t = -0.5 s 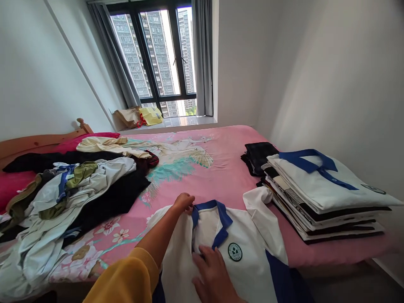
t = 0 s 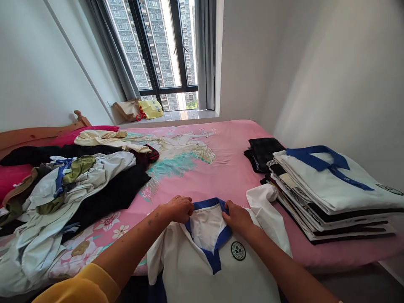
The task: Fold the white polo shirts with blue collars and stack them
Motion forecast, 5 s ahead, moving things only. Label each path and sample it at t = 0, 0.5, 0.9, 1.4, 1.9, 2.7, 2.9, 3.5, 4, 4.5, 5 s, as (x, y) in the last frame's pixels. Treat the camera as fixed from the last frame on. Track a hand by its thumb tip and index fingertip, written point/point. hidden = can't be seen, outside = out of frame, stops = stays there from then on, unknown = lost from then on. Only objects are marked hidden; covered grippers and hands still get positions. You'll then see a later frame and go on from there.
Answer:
white polo shirt with blue collar: (218, 269) (217, 269) (216, 271) (216, 277) (216, 275) (216, 278) (215, 272) (215, 250) (216, 248) (217, 269) (214, 264)
left hand: (187, 215)/(193, 216) (188, 211)/(189, 212) (194, 216)/(196, 213) (204, 238)/(207, 237) (204, 237)/(206, 236) (207, 238)/(206, 239) (207, 242)/(206, 239) (208, 239)/(204, 235) (204, 238)/(202, 232) (208, 238)/(207, 235) (202, 226)/(201, 225)
right hand: (225, 211)/(226, 207) (229, 208)/(229, 208) (222, 219)/(222, 221) (210, 244)/(213, 240) (215, 239)/(215, 242) unknown

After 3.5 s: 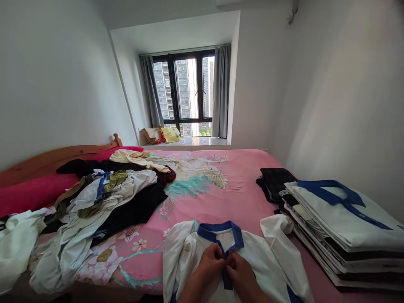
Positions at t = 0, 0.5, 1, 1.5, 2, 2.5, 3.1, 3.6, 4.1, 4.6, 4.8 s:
white polo shirt with blue collar: (230, 278) (231, 277) (233, 301) (230, 293) (230, 276) (228, 274) (229, 277) (229, 278) (229, 287) (230, 295) (230, 293)
left hand: (223, 263)/(220, 258) (220, 261)/(218, 254) (224, 262)/(223, 257) (218, 247)/(218, 246) (217, 244)/(217, 242) (221, 244)/(220, 247) (219, 247)/(218, 248) (219, 246)/(216, 244) (220, 245)/(216, 243) (220, 245)/(219, 239) (222, 246)/(222, 238)
right hand: (227, 265)/(228, 268) (227, 261)/(226, 265) (230, 259)/(231, 264) (229, 245)/(229, 251) (223, 242)/(224, 246) (226, 245)/(224, 246) (225, 245)/(223, 251) (223, 248)/(223, 250) (223, 247)/(222, 249) (224, 244)/(225, 246) (224, 243)/(227, 247)

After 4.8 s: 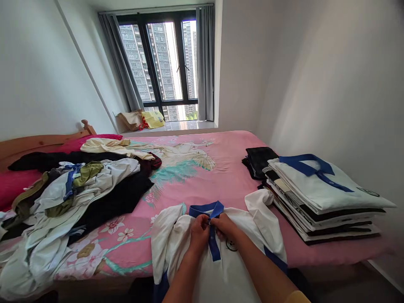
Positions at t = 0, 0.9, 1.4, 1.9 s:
white polo shirt with blue collar: (217, 265) (218, 266) (216, 267) (205, 275)
left hand: (209, 226)/(208, 219) (199, 218)/(202, 213) (161, 224)/(159, 221) (95, 255)/(94, 248)
right hand: (210, 222)/(213, 226) (216, 214)/(212, 212) (245, 210)/(241, 204) (258, 216)/(256, 217)

